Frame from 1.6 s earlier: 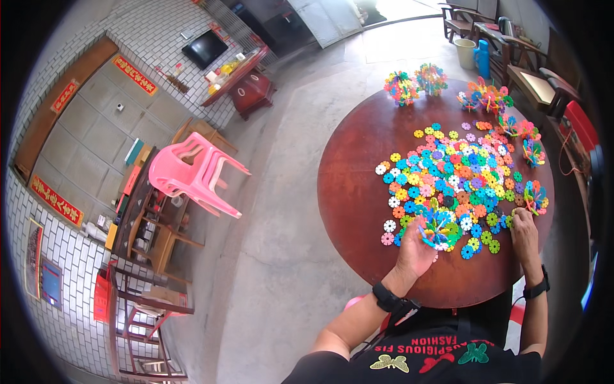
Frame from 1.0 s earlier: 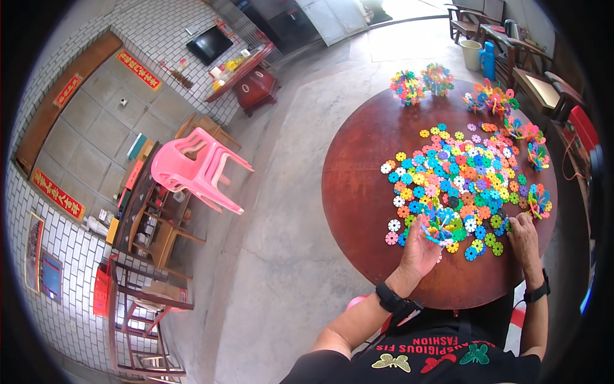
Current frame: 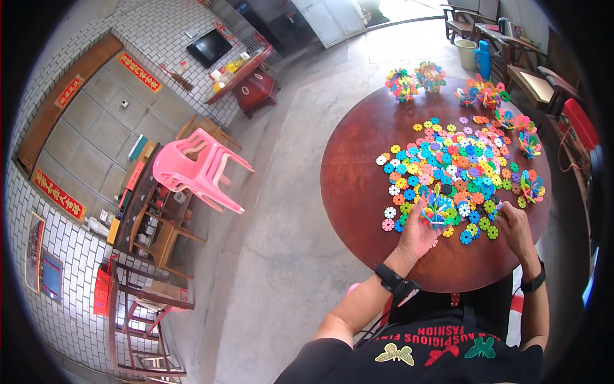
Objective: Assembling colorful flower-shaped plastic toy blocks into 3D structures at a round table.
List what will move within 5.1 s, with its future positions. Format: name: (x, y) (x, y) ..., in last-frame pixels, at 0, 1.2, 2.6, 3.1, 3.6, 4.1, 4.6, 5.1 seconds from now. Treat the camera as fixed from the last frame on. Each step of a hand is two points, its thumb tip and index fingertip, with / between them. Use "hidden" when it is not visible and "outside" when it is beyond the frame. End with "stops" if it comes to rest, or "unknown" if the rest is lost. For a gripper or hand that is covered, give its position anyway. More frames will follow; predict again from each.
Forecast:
lime green flower disc: (499, 210) (491, 220) (491, 236) (490, 235) (488, 234) (486, 236) stops
left hand: (419, 199)/(432, 192) (419, 197)/(439, 192) (408, 201)/(431, 194) (414, 202)/(433, 199) (418, 212)/(434, 205) (423, 213)/(439, 203) (414, 201)/(439, 197) (425, 211)/(442, 203)
right hand: (498, 218)/(504, 214) (490, 230)/(488, 221) (494, 232)/(496, 229) (495, 232)/(496, 229) (493, 234)/(494, 230) (490, 236)/(493, 230) stops

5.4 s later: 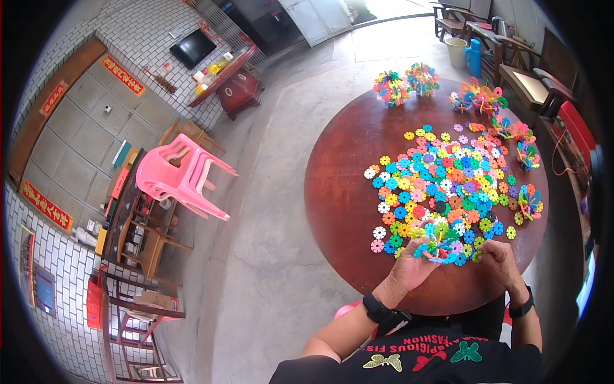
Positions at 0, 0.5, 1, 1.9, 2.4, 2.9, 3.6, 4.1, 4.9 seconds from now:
multicolored flower-disc ball assembly: (438, 243) (439, 247) (448, 261) (443, 262) (430, 252) (431, 253) (434, 254) stops
lime green flower disc: (477, 255) (476, 257) (485, 248) (482, 249) (475, 272) stops
left hand: (424, 237)/(434, 220) (424, 236)/(445, 229) (435, 245)/(456, 241) (436, 257)/(443, 240) (414, 243)/(434, 235) (415, 244)/(435, 237) (416, 247)/(435, 240) (419, 247)/(439, 236) (417, 247)/(438, 236)
right hand: (480, 257)/(483, 253) (481, 259)/(484, 254) (488, 249)/(486, 241) (486, 253)/(485, 241) (478, 273)/(477, 270) stops

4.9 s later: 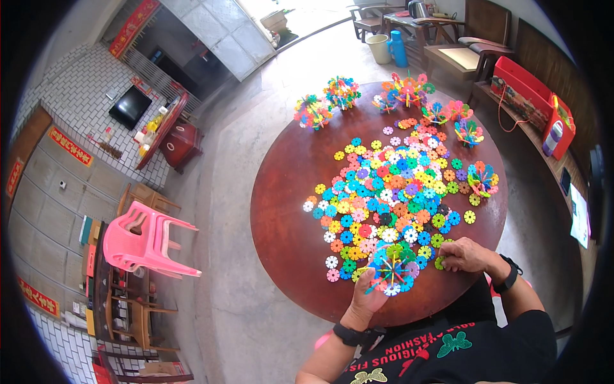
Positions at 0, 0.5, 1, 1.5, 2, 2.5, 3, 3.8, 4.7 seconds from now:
multicolored flower-disc ball assembly: (393, 268) (393, 265) (410, 266) (426, 264) (428, 271) (421, 265) (419, 263) (416, 266) (419, 272)
lime green flower disc: (440, 263) (441, 263) (438, 256) (450, 236) (445, 241) (447, 240) (447, 245) (446, 246) (445, 252)
left hand: (369, 268)/(391, 247) (375, 269)/(396, 248) (404, 271)/(411, 248) (428, 273)/(423, 239) (433, 280)/(428, 246) (427, 275)/(416, 240) (426, 271)/(413, 237) (427, 276)/(411, 238) (427, 283)/(416, 248)
right hand: (444, 264)/(444, 261) (445, 264)/(444, 260) (442, 262)/(443, 258) (453, 240)/(452, 228) (450, 245)/(448, 234) (449, 241)/(447, 233) (450, 245)/(446, 236) (449, 246)/(447, 241) (446, 251)/(443, 247)

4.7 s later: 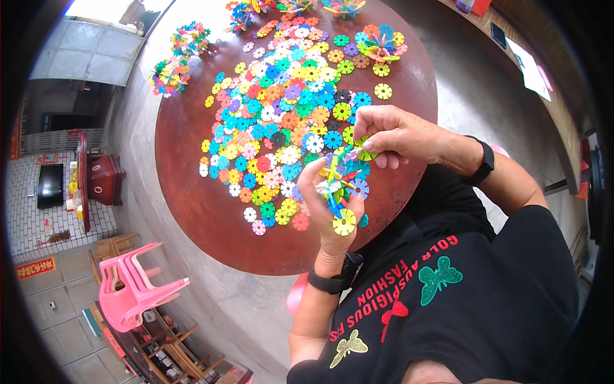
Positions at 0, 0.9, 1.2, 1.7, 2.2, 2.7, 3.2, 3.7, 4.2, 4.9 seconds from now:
multicolored flower-disc ball assembly: (342, 186) (333, 180) (316, 177) (330, 178) (337, 172) (336, 175) (332, 168) (351, 163) (353, 167) (357, 168)
yellow-green flower disc: (383, 91) (383, 91) (382, 93) (371, 105) (359, 146) (359, 148) (349, 142) (368, 140) (366, 145) hidden
left hand: (361, 193)/(322, 159) (295, 172)/(336, 150) (271, 180)/(305, 150) (297, 171)/(324, 148) (338, 177)/(318, 154) (342, 180)/(319, 158) (345, 174)/(321, 151) (359, 170)/(343, 149) (361, 168)/(350, 150) (350, 164)/(352, 144)
right hand: (365, 146)/(360, 142) (378, 94)/(366, 86) (390, 96)/(381, 87) (379, 106)/(378, 98) (363, 152)/(371, 141) (364, 156)/(369, 145) (364, 149)/(369, 140) (377, 143)/(388, 136) (375, 145)/(388, 141) (376, 118)/(385, 118)

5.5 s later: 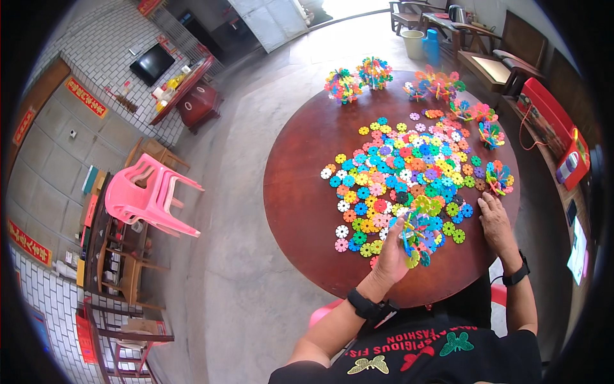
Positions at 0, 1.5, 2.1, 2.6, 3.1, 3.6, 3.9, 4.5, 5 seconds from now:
multicolored flower-disc ball assembly: (421, 231) (428, 236) (421, 232) (421, 232) (432, 239) (430, 240) (434, 247) (430, 252) (430, 256)
yellow flower disc: (490, 197) (468, 226) (476, 217) (482, 217) stops
blue flower disc: (466, 210) (466, 210) (466, 210) (466, 210) (454, 224) (476, 210) (466, 228) (456, 238) (452, 238)
left hand: (399, 217)/(418, 209) (406, 222)/(431, 222) (397, 219)/(424, 215) (394, 219)/(420, 217) (404, 219)/(435, 221) (411, 226)/(430, 222) (434, 251)/(433, 225) (440, 262)/(433, 235) (441, 265)/(435, 238)
right hand: (483, 219)/(481, 201) (470, 227)/(468, 224) (475, 219)/(477, 213) (460, 231)/(451, 223) (463, 231)/(455, 224) (475, 215)/(477, 211) (467, 233)/(473, 229) (456, 244)/(464, 239) (453, 244)/(459, 239)

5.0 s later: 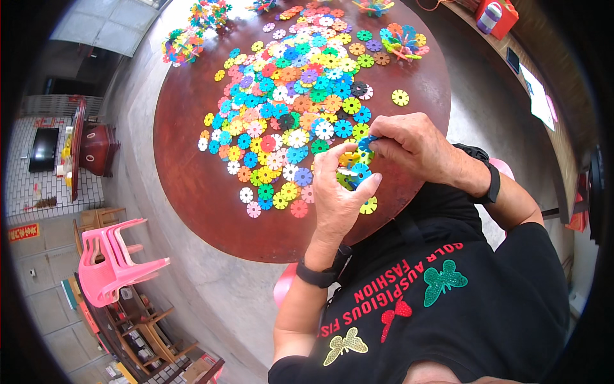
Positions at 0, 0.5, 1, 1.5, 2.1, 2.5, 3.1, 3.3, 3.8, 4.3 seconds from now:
multicolored flower-disc ball assembly: (355, 173) (351, 170) (351, 171) (353, 174) (355, 165) (355, 164) (307, 148) (310, 152) (330, 161) (359, 169)
blue flower disc: (367, 143) (369, 141) (373, 145) (370, 151) (374, 134) (373, 129) hidden hidden hidden hidden
lime green flower disc: hidden hidden hidden hidden hidden hidden (381, 137) (386, 139) (386, 104) (377, 140)
left hand: (376, 176)/(351, 148) (368, 172)/(344, 147) (368, 176)/(347, 151) (371, 179)/(350, 150) (363, 173)/(341, 135) (375, 186)/(342, 134) (250, 165)/(290, 135) (255, 163)/(296, 130) (292, 167)/(317, 136) (374, 182)/(356, 142)
right hand: (375, 148)/(380, 138) (377, 147)/(386, 136) (381, 151)/(393, 142) (378, 160)/(388, 149) (378, 141)/(390, 136) (378, 126)/(389, 142) (386, 138)/(385, 126) (389, 141)/(388, 126) (387, 107)/(393, 103) (384, 145)/(390, 135)

